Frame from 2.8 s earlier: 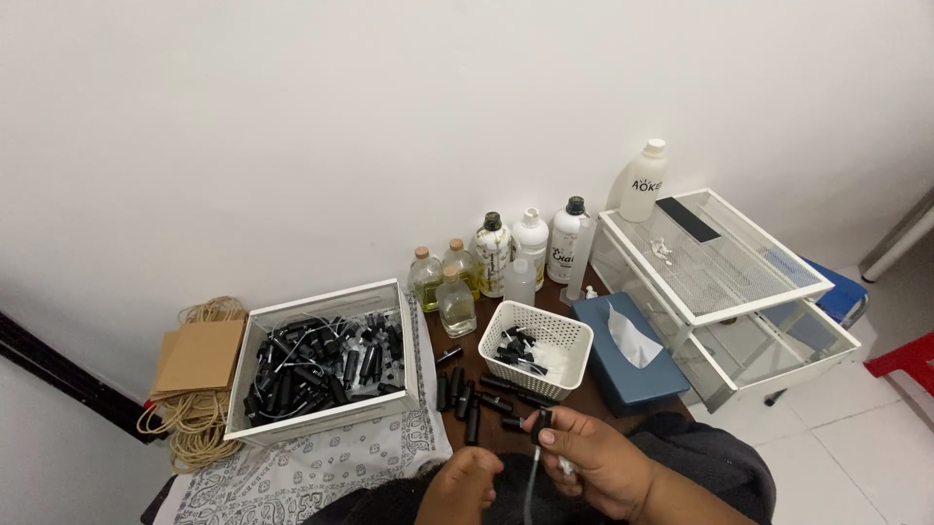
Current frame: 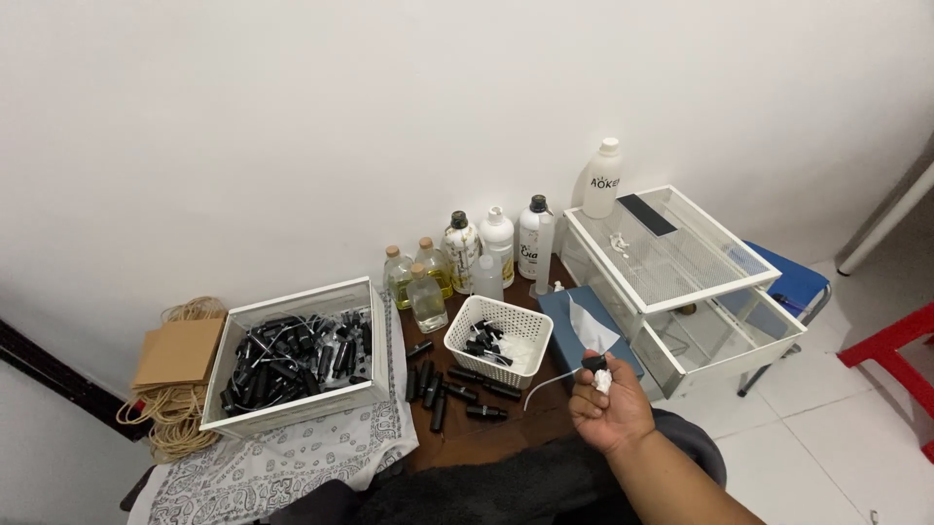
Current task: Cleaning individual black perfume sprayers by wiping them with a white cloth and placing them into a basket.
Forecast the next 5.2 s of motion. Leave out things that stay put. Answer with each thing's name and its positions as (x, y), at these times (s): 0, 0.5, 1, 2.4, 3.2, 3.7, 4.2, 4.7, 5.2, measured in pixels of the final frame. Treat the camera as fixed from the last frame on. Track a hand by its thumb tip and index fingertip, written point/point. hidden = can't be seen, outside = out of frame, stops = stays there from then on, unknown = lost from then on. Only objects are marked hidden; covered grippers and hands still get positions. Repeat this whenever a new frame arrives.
small white wiping cloth: (601, 381) (608, 384) (569, 366) (502, 451) (495, 426) (492, 436) (477, 436) (477, 440) (491, 423)
black sprayer head with dip tube: (591, 363) (599, 362) (558, 349) (480, 457) (464, 459) (459, 463) (464, 460) (474, 462) (479, 482)
right hand: (603, 354)/(592, 357) (615, 353)/(595, 357) (567, 341)/(559, 343) (485, 464)/(468, 449) (489, 434)/(488, 424) (482, 427)/(483, 425) (485, 431)/(475, 415) (479, 441)/(474, 441) (491, 420)/(492, 422)

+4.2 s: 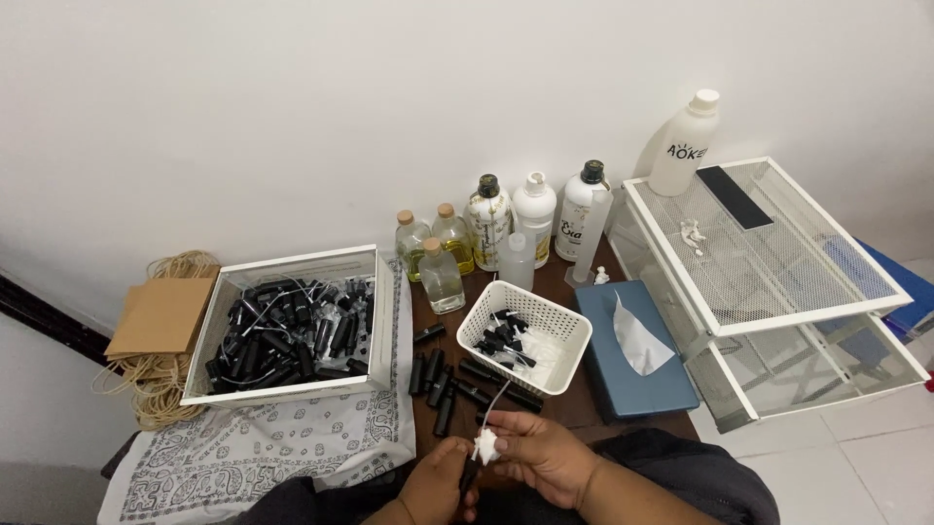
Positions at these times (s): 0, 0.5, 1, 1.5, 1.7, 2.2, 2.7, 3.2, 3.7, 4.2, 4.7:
small white wiping cloth: (486, 445) (486, 450) (503, 431) (541, 390) (489, 446) (532, 440) (501, 482) (479, 473) (470, 471) (475, 473) (491, 466)
black sprayer head with dip tube: (468, 471) (480, 475) (483, 498) (477, 493) (474, 490) (460, 456) (480, 465) (467, 456) (463, 454) (464, 458) (474, 453)
left hand: (464, 442)/(479, 461) (479, 447)/(482, 463) (494, 468)/(490, 481) (481, 465)/(481, 471) (484, 451)/(482, 463) (450, 430)/(458, 436) (459, 445)/(471, 444) (445, 441)/(456, 434) (450, 438)/(453, 447) (448, 440)/(445, 450) (445, 439)/(437, 441)
right hand: (496, 443)/(487, 418) (488, 453)/(481, 449) (504, 428)/(505, 430) (540, 387)/(541, 383) (494, 452)/(479, 429) (539, 437)/(522, 428) (468, 501)/(471, 450) (442, 498)/(450, 445) (437, 481)/(440, 465) (442, 485)/(444, 456) (465, 466)/(467, 459)

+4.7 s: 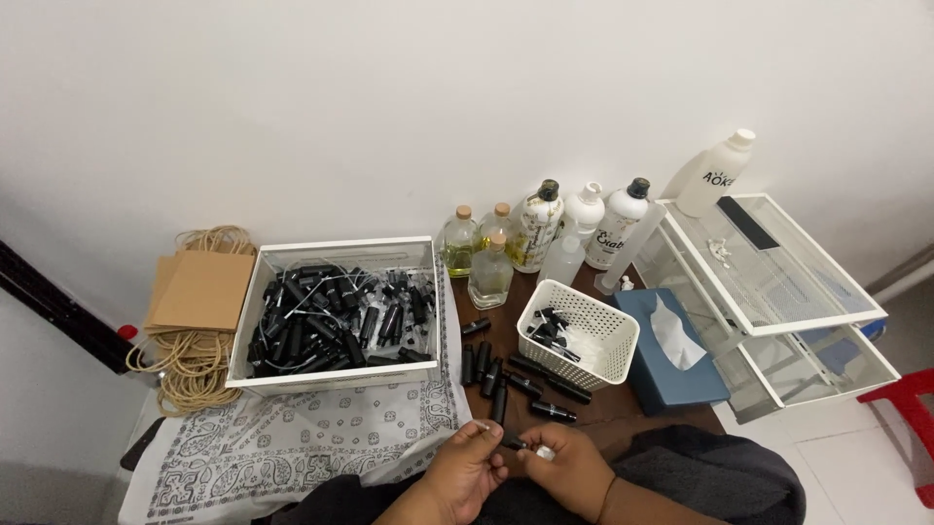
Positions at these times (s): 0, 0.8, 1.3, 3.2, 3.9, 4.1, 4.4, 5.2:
small white wiping cloth: (544, 454) (552, 450) hidden (559, 428) (585, 407) (569, 460) (547, 455) (523, 464)
black sprayer head with dip tube: (515, 445) (600, 358) stops
slim black perfume bottle: hidden hidden hidden (335, 314) (525, 413) (522, 432) (534, 480) (513, 468)
left hand: (500, 428)/(492, 430) (508, 432)/(517, 424) (514, 450)/(519, 439) (348, 315)/(341, 304) (522, 417)/(499, 408) (513, 426)/(513, 414) (524, 426)/(534, 416) (498, 423)/(526, 434)
right hand: (520, 454)/(520, 447) (524, 455)/(523, 452) (524, 442)/(523, 450) (556, 412)/(543, 424) (587, 423)/(579, 394) (567, 462)/(551, 457) (546, 455)/(540, 454) (532, 472)/(524, 464)

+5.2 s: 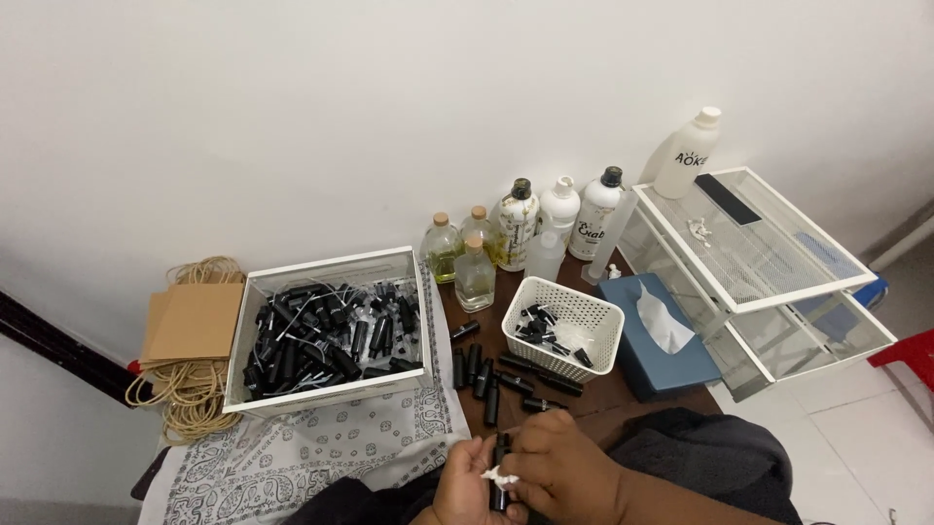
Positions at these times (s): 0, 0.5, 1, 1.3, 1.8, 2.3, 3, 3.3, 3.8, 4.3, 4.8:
small white wiping cloth: (499, 477) (513, 431) (501, 463) (503, 458) (514, 432) (512, 422) (508, 402) (502, 402) (485, 428) (488, 381) (590, 406)
slim black perfume bottle: (499, 478) (503, 456) (505, 445) (503, 450) (503, 466) (507, 453) (497, 432) (497, 423) (480, 403) (483, 409) (488, 421)
left hand: (482, 434)/(511, 442) (500, 426)/(511, 434) (501, 430)/(502, 433) (491, 420)/(511, 435) (492, 433)/(518, 438) (498, 424)/(510, 433) (490, 409)/(498, 412) (486, 406)/(498, 406) (471, 403)/(478, 392) (477, 405)/(485, 402) (477, 414)/(477, 417)
right hand: (508, 484)/(501, 476) (519, 441)/(518, 431) (508, 469)/(508, 464) (505, 467)/(510, 461) (515, 441)/(515, 430) (514, 428)/(515, 421) (515, 414)/(515, 402) (510, 413)/(507, 396) (502, 433)/(507, 435) (494, 388)/(494, 376) (591, 414)/(590, 404)

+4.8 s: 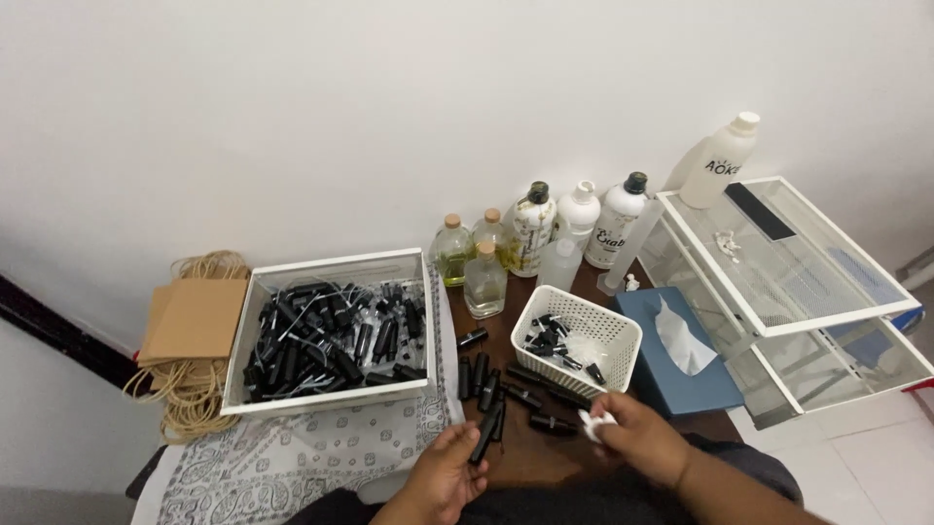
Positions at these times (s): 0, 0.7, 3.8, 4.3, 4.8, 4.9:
small white wiping cloth: (594, 423) (596, 453) hidden (576, 447) (566, 465) (569, 469)
slim black perfume bottle: (486, 435) (518, 401) (507, 411) stops
black sprayer head with dip tube: hidden hidden (291, 354) (507, 423) (514, 436) (515, 438)
left hand: (475, 426)/(475, 427) (511, 417)/(496, 411) (296, 349)/(292, 363) (506, 437)/(526, 461) (529, 470)/(518, 478) (513, 444)/(515, 462)
right hand: (595, 432)/(594, 421) (581, 434)/(585, 446) unknown

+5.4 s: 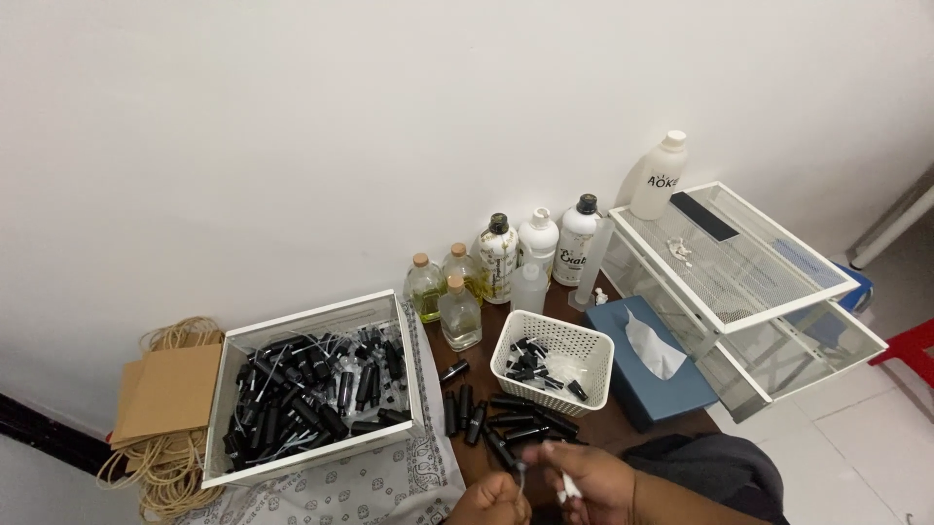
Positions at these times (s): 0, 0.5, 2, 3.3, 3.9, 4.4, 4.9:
small white wiping cloth: (568, 489) hidden (527, 462) (544, 457) (554, 440) (563, 429) (597, 438)
black sprayer head with dip tube: (520, 489) (527, 507) (520, 494) (525, 523) outside outside (506, 470)
left hand: (521, 511)/(498, 510) (522, 501)/(501, 508) (519, 474)/(518, 474) (534, 493)/(528, 493) (535, 497)/(529, 500) (536, 511)/(530, 509) (494, 462)/(497, 448)
right hand: (543, 439)/(523, 458) (539, 513)/(534, 513) (528, 470)/(519, 461) (536, 456)/(539, 460) (546, 438)/(552, 441) (556, 425)/(564, 428) (594, 432)/(584, 425)

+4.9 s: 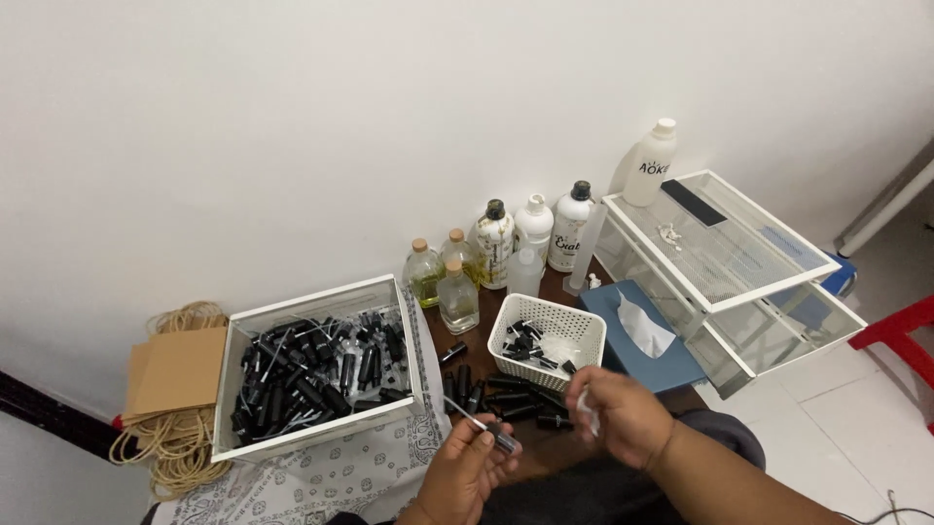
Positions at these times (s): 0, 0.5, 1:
small white wiping cloth: (588, 410) (528, 446) hidden
black sprayer head with dip tube: (502, 442) (492, 401) (451, 384)
left hand: (491, 434)/(494, 422) (487, 398)/(501, 388) (434, 367)/(459, 379)
right hand: (585, 404)/(576, 398) (497, 402)/(495, 433) (550, 442)/(536, 447)

